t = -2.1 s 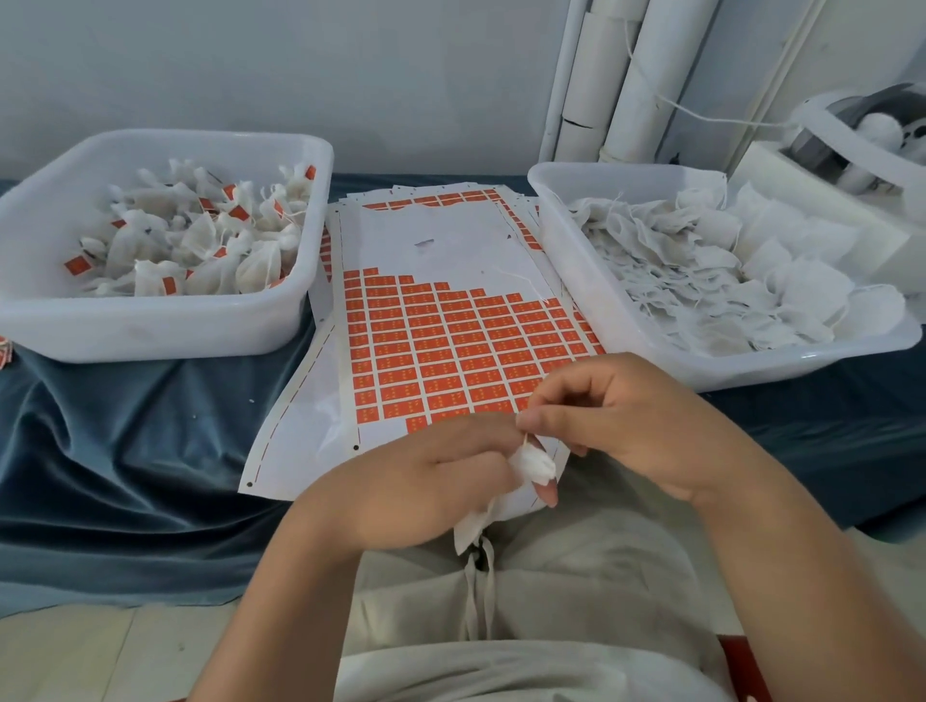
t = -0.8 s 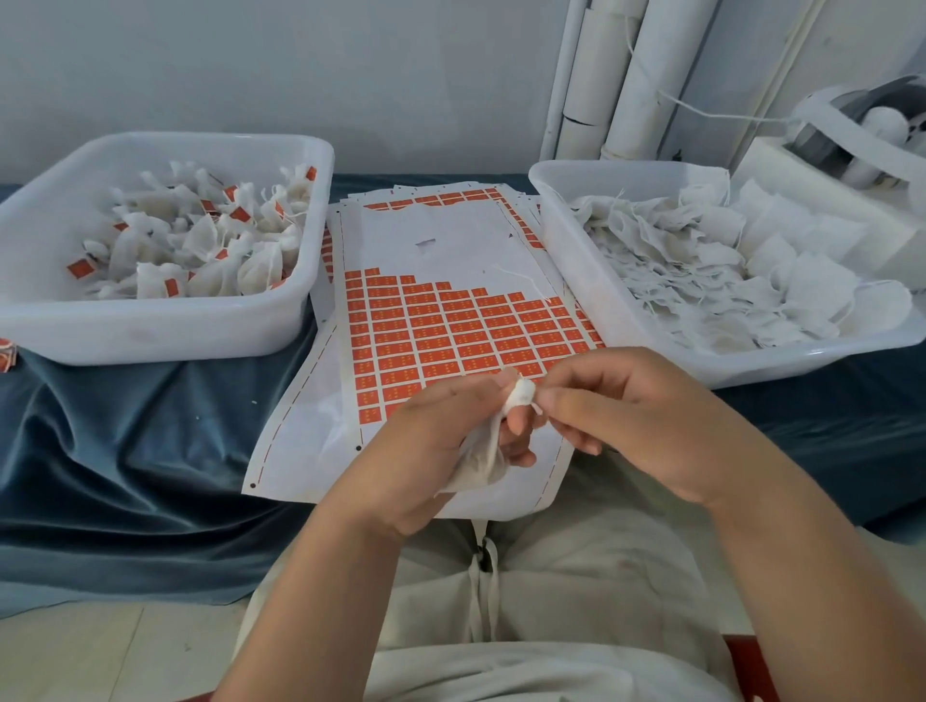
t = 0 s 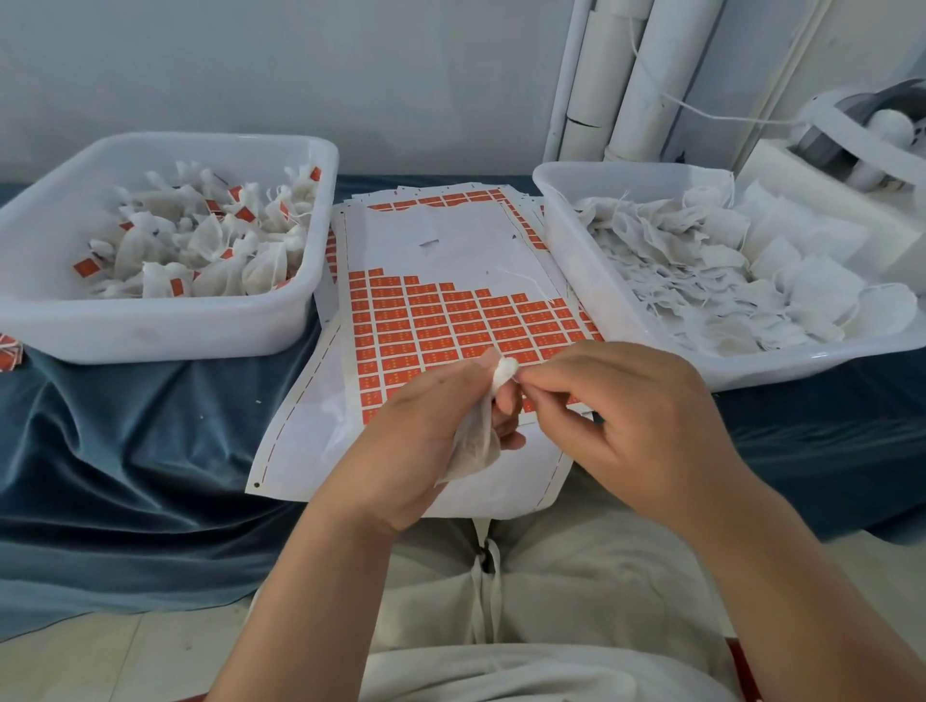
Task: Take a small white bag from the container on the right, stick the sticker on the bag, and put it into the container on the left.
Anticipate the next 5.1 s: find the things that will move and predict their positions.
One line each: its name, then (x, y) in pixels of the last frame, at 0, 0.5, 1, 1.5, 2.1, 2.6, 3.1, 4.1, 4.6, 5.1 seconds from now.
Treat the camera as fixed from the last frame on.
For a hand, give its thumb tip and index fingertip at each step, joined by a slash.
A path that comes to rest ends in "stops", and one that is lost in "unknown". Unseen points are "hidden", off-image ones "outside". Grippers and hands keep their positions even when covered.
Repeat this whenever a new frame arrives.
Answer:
small white drawstring bag: (477, 431) (492, 399) (496, 401) (491, 387) (577, 413) (539, 462) (561, 424) (545, 435) (536, 441) (545, 452)
sheet of orange stickers: (456, 310) (456, 310) (456, 310) (456, 310) (456, 310) (461, 309) (456, 278) (431, 280) (449, 302) (449, 302)
orange sticker: (372, 415) (372, 415) (372, 415) (372, 415) (372, 415) (372, 415) (416, 325) (414, 325) (521, 316) (469, 331)
orange sticker: (380, 397) (380, 397) (380, 397) (380, 397) (380, 397) (380, 397) (415, 310) (419, 315) (369, 377) (369, 377)
left hand: (498, 353)/(506, 416) (507, 342)/(522, 356) (529, 356)/(535, 365) (526, 364)/(527, 380) (361, 383)/(330, 403) (413, 415)/(364, 428) (424, 340)/(377, 310) (411, 388)/(424, 373) (511, 352)/(517, 348) (462, 347)/(474, 358)
right hand: (538, 372)/(527, 379) (553, 378)/(543, 392) (572, 333)/(562, 343) (577, 323)/(576, 329) (584, 329)/(582, 351) (540, 368)/(538, 377) (575, 324)/(565, 337) (455, 323)/(463, 353) (557, 311)/(604, 362) (561, 360)/(525, 324)

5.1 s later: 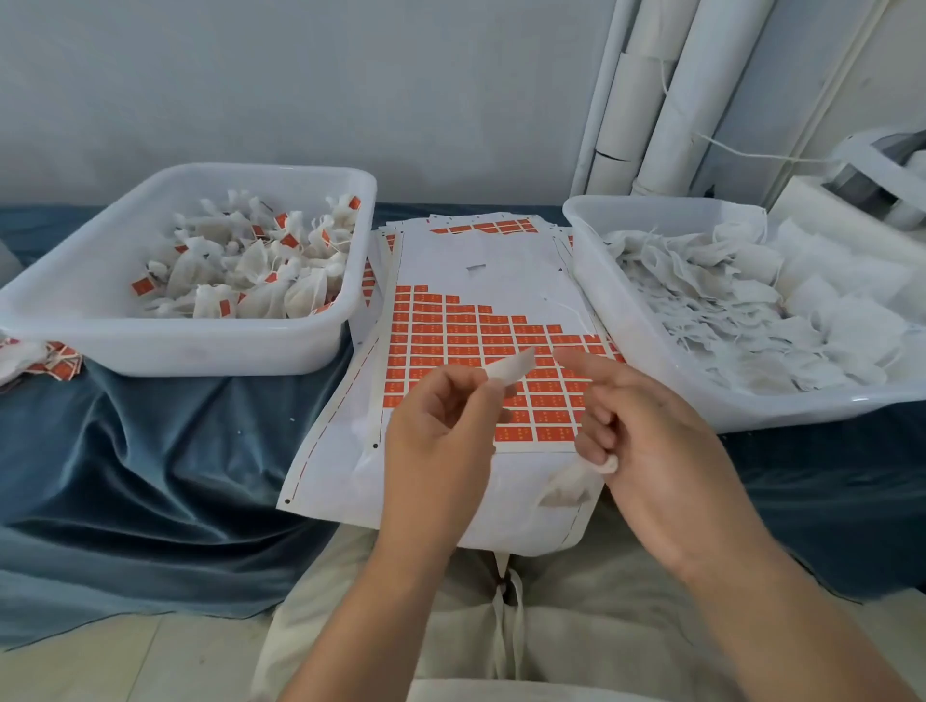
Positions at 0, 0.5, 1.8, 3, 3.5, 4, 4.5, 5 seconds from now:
small white drawstring bag: (574, 485) (549, 491) (546, 516) (511, 507) (501, 519) (500, 507) (500, 495) (438, 436)
orange sticker: (509, 366) (552, 428) (549, 415) (557, 419) (570, 434) (562, 420) (553, 415) (467, 331)
left hand: (495, 377)/(507, 388) (533, 423)/(541, 443) (544, 404)/(549, 425) (523, 409)/(552, 423) (564, 419)/(566, 424) (560, 420)/(564, 417) (548, 402)/(562, 402) (483, 341)/(480, 344)
right hand: (593, 393)/(556, 356) (569, 399)/(557, 345) (560, 401)/(548, 361) (577, 381)/(567, 354) (578, 382)/(564, 350) (570, 372)/(561, 335) (559, 397)/(540, 405) (565, 402)/(542, 417)

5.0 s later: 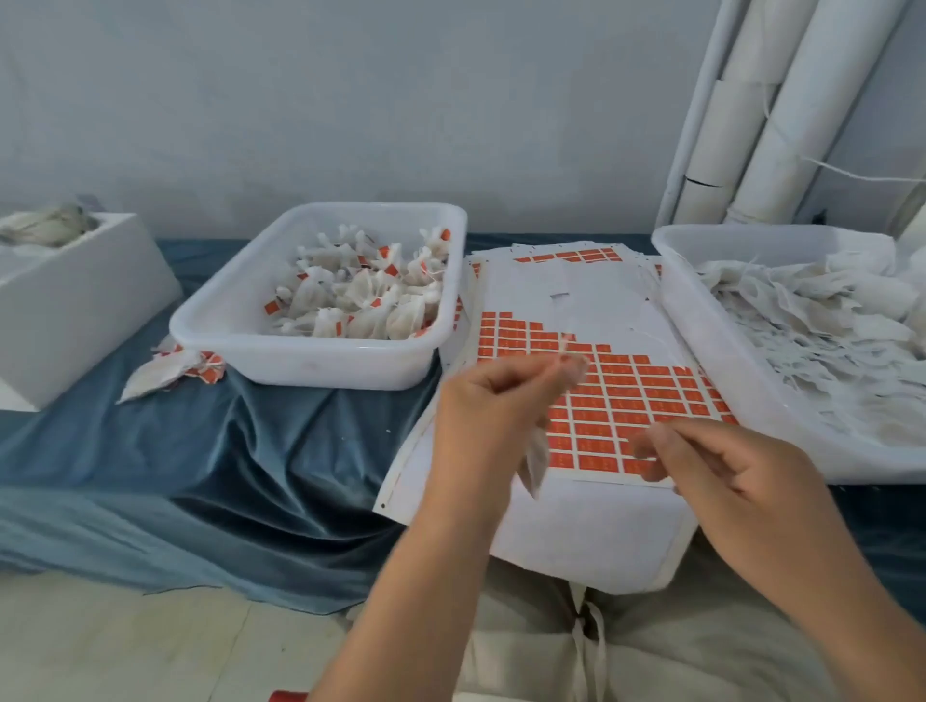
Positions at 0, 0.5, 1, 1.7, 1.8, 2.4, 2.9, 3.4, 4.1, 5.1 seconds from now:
small white drawstring bag: (532, 457) (358, 321) hidden hidden hidden hidden hidden hidden hidden hidden
small white drawstring bag: hidden hidden hidden (791, 352) (785, 353) (835, 331) (650, 453) (632, 463) (619, 511) (629, 464)
left hand: (580, 371)/(576, 373) (363, 292)/(362, 314) (565, 322)/(565, 345) (621, 417)/(623, 444) (621, 417)/(626, 445) (654, 438)/(660, 459) (658, 414)/(658, 411) (628, 420)/(638, 439) (660, 423)/(684, 477) (650, 427)/(678, 428)
right hand: (664, 435)/(638, 448) (663, 442)/(636, 465) (818, 357)/(821, 344) (833, 343)/(826, 340) (827, 342)/(821, 339) (886, 320)/(862, 278) (700, 431)/(671, 406) (700, 428)/(707, 471) (758, 389)/(790, 424) (653, 457)/(647, 477)

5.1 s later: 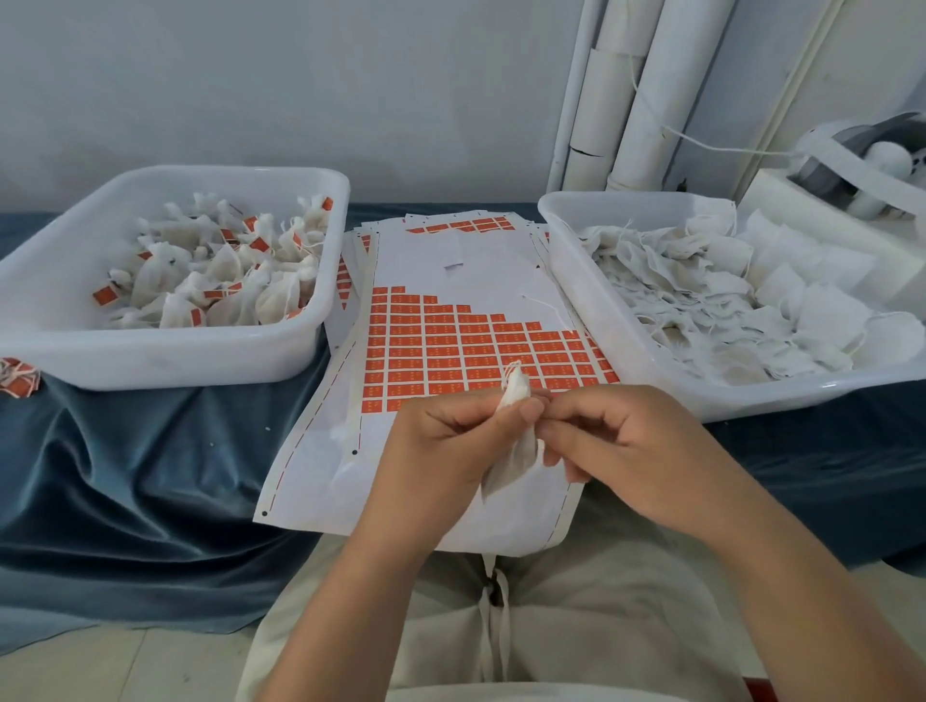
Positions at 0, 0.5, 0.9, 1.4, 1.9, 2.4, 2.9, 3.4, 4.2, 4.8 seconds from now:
small white drawstring bag: (511, 434) (532, 466) (565, 482) (516, 463) (498, 470) (503, 461) (512, 454) (517, 460) (515, 463) (510, 435)
left hand: (528, 395)/(553, 393) (557, 454)/(532, 501) (580, 468)/(602, 501) (530, 402)/(573, 451) (522, 408)/(528, 459) (516, 396)/(529, 455) (539, 405)/(552, 448) (517, 382)/(538, 443) (517, 381)/(529, 446) (535, 390)/(536, 393)
right hand: (535, 424)/(530, 445) (549, 456)/(559, 460) (546, 433)/(550, 439) (561, 417)/(553, 441) (547, 422)/(527, 454) (545, 410)/(530, 439) (566, 408)/(553, 426) (566, 399)/(543, 416) (553, 399)/(540, 410) (552, 407)/(548, 423)

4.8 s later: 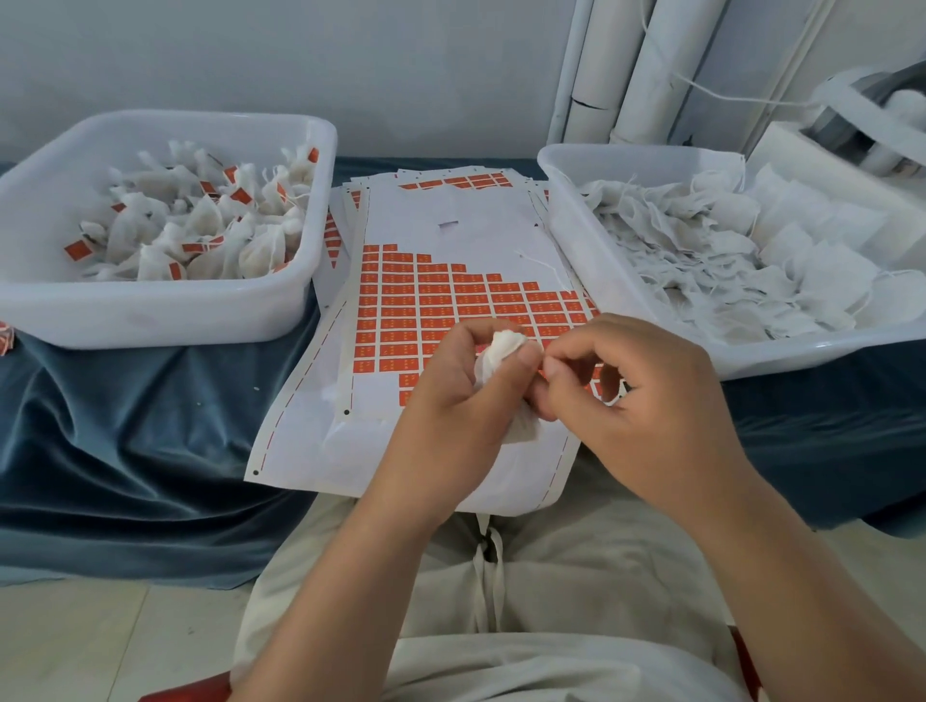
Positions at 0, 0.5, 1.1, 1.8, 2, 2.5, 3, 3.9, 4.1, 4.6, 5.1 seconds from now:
small white drawstring bag: (506, 391) (497, 395) (560, 420) (558, 435) (586, 431) hidden hidden hidden (566, 405) (564, 447) (547, 444)
orange sticker: (375, 365) (375, 365) (375, 365) (390, 350) (421, 355) (426, 358) (412, 379) (453, 348) (521, 312) (527, 326) (505, 350)
left hand: (533, 344)/(534, 349) (522, 335)/(530, 363) (554, 357)/(549, 373) (391, 362)/(384, 341) (430, 374)/(430, 353) (444, 395)/(428, 418) (411, 404)/(404, 408) (404, 403)/(403, 410) (368, 399)/(327, 361) (515, 344)/(536, 355) (495, 351)/(513, 382)
right hand: (550, 362)/(545, 379) (568, 362)/(580, 372) (608, 311)/(606, 319) (566, 346)/(576, 355) (570, 313)/(557, 343) (435, 387)/(456, 382) (413, 382)/(430, 381) (465, 322)/(459, 342) (553, 287)/(540, 321) (579, 305)/(533, 327) (534, 362)/(513, 307)

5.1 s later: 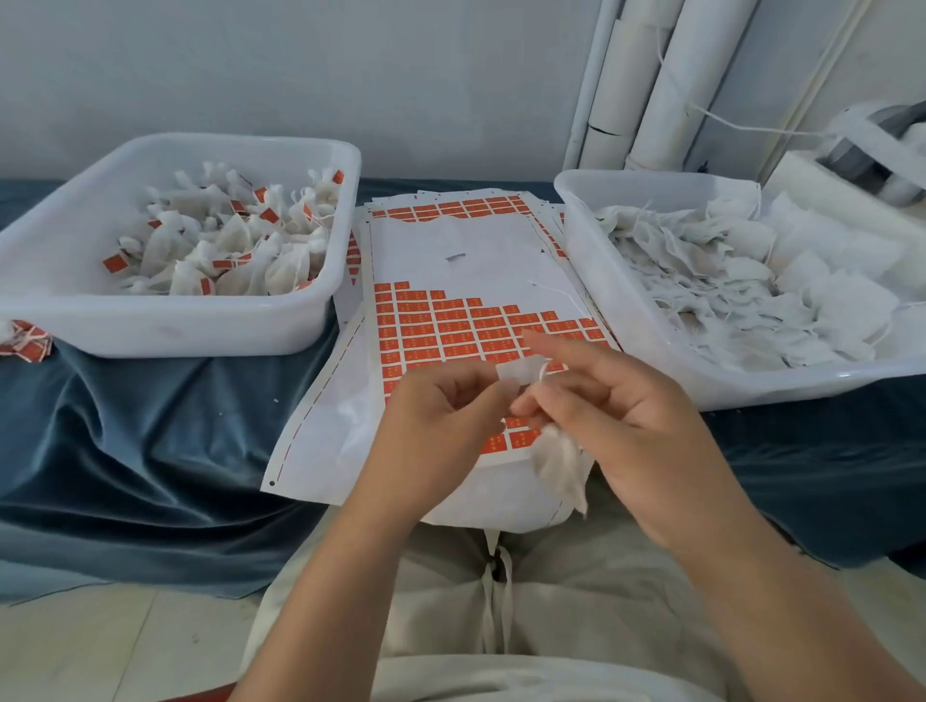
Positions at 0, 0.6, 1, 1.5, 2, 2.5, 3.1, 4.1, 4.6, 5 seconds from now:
small white drawstring bag: (560, 466) (543, 458) (546, 499) (515, 499) (486, 499) (474, 480) (466, 494) (496, 488) (267, 266) hidden
orange sticker: (521, 372) (521, 391) (537, 371) (539, 433) (533, 418) (529, 396) (546, 420) (538, 393) (263, 159) hidden
left hand: (511, 372)/(527, 403) (525, 389)/(527, 416) (531, 391)/(551, 412) (515, 400)/(517, 432) (503, 380)/(518, 427) (510, 375)/(532, 378) (537, 406)/(547, 425) (532, 387)/(538, 401) (249, 166)/(270, 171) (230, 162)/(242, 177)
right hand: (549, 385)/(530, 331) (543, 387)/(524, 347) (541, 383)/(534, 347) (544, 385)/(527, 354) (543, 377)/(528, 356) (562, 363)/(553, 364) (559, 362)/(550, 337) (546, 380)/(552, 427) (554, 374)/(536, 424) (545, 388)/(541, 430)

